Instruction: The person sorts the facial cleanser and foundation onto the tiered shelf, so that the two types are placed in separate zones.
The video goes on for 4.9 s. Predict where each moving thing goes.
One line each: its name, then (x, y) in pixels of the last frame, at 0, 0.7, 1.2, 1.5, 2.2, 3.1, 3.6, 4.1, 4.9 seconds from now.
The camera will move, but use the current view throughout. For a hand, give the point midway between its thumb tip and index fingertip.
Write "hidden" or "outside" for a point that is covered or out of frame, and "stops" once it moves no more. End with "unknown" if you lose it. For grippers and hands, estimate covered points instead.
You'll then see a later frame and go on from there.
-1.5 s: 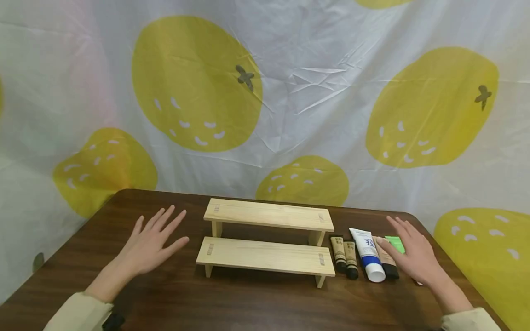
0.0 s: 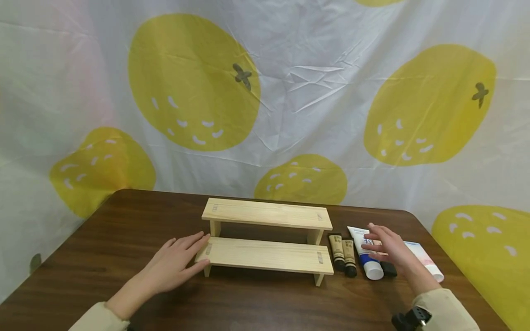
right hand: (366, 222) (354, 225) (351, 226) (350, 228) (345, 236) (342, 235) (348, 232) (353, 230) (358, 231)

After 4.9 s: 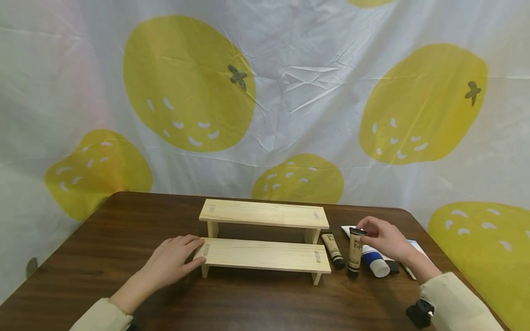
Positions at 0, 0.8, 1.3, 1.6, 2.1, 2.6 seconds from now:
small tan foundation tube with black cap: (355, 252) (354, 243) (350, 229) (346, 219) (330, 208) (303, 197)
right hand: (355, 230) (355, 224) (351, 212) (348, 201) (331, 188) (306, 178)

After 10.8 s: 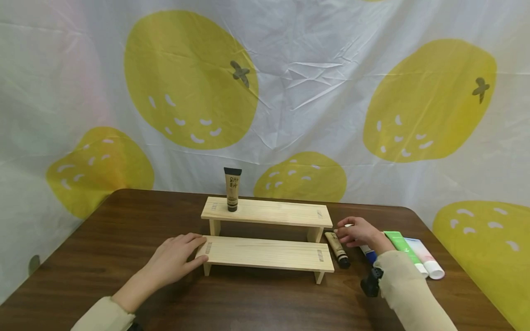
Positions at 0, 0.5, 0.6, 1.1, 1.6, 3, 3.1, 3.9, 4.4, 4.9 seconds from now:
small tan foundation tube with black cap: (337, 248) (337, 249) (337, 250) (337, 249) (339, 250) (342, 245) (342, 243) (349, 229) (347, 217) (340, 206)
right hand: (336, 226) (331, 228) (330, 229) (329, 231) (331, 232) (344, 222) (345, 222) (351, 209) (350, 198) (343, 186)

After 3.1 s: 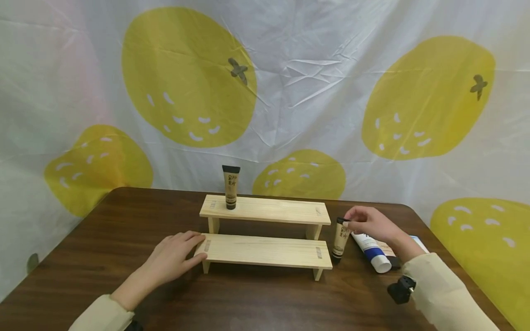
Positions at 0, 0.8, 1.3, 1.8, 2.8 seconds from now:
small tan foundation tube with black cap: (340, 240) (348, 226) (346, 215) (339, 203) (307, 192)
right hand: (343, 220) (350, 206) (348, 196) (342, 184) (310, 173)

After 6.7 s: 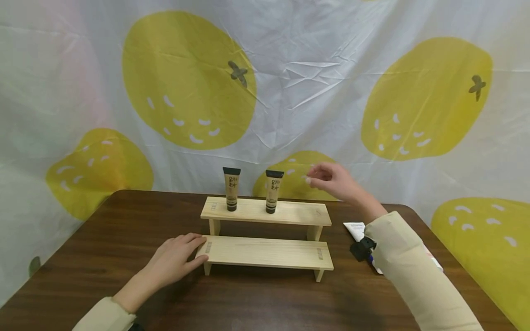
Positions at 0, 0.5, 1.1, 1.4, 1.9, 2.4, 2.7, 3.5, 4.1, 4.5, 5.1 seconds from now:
right hand: (308, 179) (328, 190) (351, 202) (359, 207) (368, 213) (377, 219) (379, 222) (381, 228) (381, 229) stops

